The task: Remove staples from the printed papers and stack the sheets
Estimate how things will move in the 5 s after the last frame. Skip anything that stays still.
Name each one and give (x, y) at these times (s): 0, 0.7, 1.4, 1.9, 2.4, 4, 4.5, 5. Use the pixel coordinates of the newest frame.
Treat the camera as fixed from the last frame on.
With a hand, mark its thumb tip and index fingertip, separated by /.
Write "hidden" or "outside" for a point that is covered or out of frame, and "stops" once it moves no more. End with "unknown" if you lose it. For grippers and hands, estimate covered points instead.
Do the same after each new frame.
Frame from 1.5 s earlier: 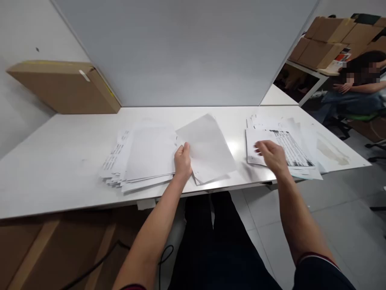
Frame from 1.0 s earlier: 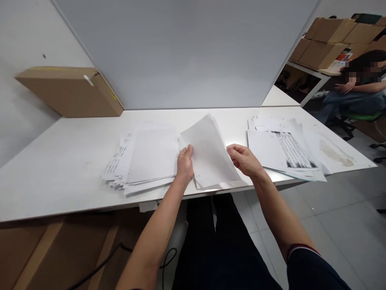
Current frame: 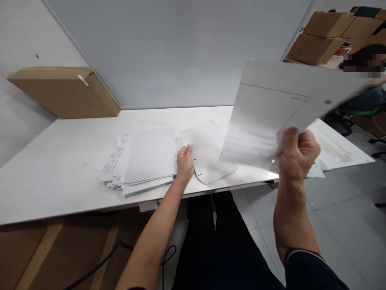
white sheets with a printed box form: (277, 113) (210, 150) (210, 158) (214, 144) (213, 153) (231, 171) (192, 155) (148, 154)
left hand: (191, 145)/(194, 146) (194, 145)/(195, 152) (197, 151)/(197, 144) (194, 148)/(193, 141) unknown
right hand: (287, 128)/(285, 145) (223, 147)/(221, 144) (225, 147)/(223, 143) (228, 148)/(226, 141) (228, 153)/(226, 151) (240, 165)/(239, 166) (221, 142)/(219, 143) (207, 145)/(204, 143)

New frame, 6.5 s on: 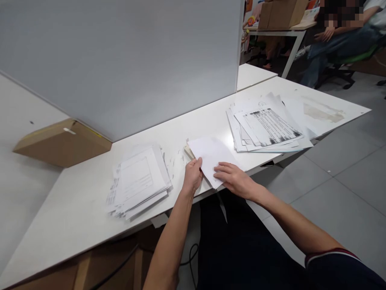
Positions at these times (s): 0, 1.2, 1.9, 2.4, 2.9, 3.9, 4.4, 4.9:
mostly blank sheets with a round stamp: (212, 158) (201, 162) (200, 164) (201, 166) (200, 170) (200, 169) (202, 159) (204, 161)
left hand: (202, 155)/(206, 157) (178, 155)/(184, 153) (178, 155)/(184, 155) (180, 155)/(185, 154) (170, 155)/(179, 150) (183, 158)/(182, 156) (178, 156)/(176, 155) (180, 156)/(180, 152)
right hand: (222, 179)/(215, 175) (216, 152)/(221, 159) (215, 152)/(214, 154) (215, 152)/(213, 154) (214, 155)/(212, 156) (213, 156)/(211, 153) (219, 149)/(220, 156) (222, 148)/(224, 155)

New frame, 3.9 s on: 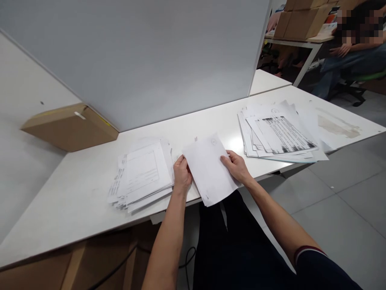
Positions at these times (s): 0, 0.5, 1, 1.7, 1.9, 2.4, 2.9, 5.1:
mostly blank sheets with a round stamp: (210, 169) (212, 159) (216, 162) (207, 144) (202, 147) (197, 147) (212, 137) (150, 173)
left hand: (192, 156)/(191, 154) (186, 154)/(184, 153) (189, 154)/(188, 150) (187, 158)/(185, 153) (188, 158)/(189, 159) (184, 159)/(186, 154) (182, 159)/(188, 156) unknown
right hand: (222, 157)/(220, 154) (229, 151)/(229, 159) (233, 150)/(235, 158) (223, 150)/(219, 145) (220, 154)/(220, 154) (215, 154)/(214, 154) (225, 146)/(224, 142) (171, 159)/(173, 155)

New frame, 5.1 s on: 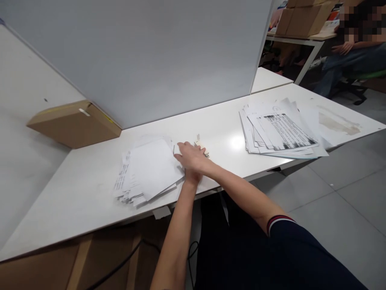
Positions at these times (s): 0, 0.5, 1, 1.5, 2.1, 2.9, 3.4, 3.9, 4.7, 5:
sheets with black streaks and handwriting: (283, 131) (283, 131) (273, 128) (216, 156) (234, 149) (211, 160) (211, 142) (206, 145) (221, 155) (236, 157)
right hand: (175, 155)/(177, 151) (268, 136)/(273, 136) (267, 132)/(269, 130) (236, 149)/(244, 151) (268, 125)/(261, 127) (222, 154)/(221, 151) (225, 148)/(221, 144) (222, 148)/(219, 144) (239, 149)/(238, 153) (245, 149)/(244, 149)

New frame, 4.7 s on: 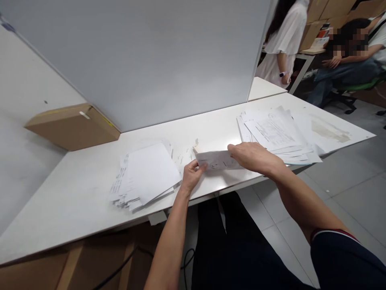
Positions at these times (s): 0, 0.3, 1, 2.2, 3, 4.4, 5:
sheets with black streaks and handwriting: (218, 160) (233, 162) (231, 168) (152, 173) stops
sheets with dense printed text: (275, 131) (275, 131) (275, 131) (275, 131) (267, 128) (214, 161) (217, 159)
left hand: (206, 165)/(206, 163) (190, 157)/(193, 154) (194, 164)/(202, 155) (199, 162)/(202, 156) (196, 164)/(203, 154) (194, 156)/(195, 154) (193, 155)/(195, 153)
right hand: (236, 154)/(235, 158) (242, 154)/(241, 155) (237, 165)/(238, 166) (180, 152)/(181, 150) (264, 137)/(263, 140) (229, 150)/(235, 160) (232, 145)/(232, 150)

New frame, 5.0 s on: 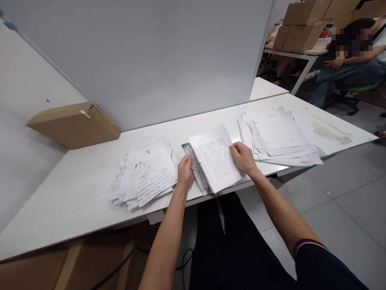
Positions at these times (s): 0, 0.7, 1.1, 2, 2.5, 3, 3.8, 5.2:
sheets with dense printed text: (214, 160) (206, 148) (206, 146) (205, 146) (216, 158) (217, 158) (229, 157) (217, 152)
right hand: (232, 146)/(232, 151) (222, 149)/(219, 149) (222, 150)/(221, 148) (224, 145)/(222, 146) (228, 153)/(232, 155) (226, 152)/(231, 154) (238, 149)/(239, 152) (227, 146)/(226, 147)

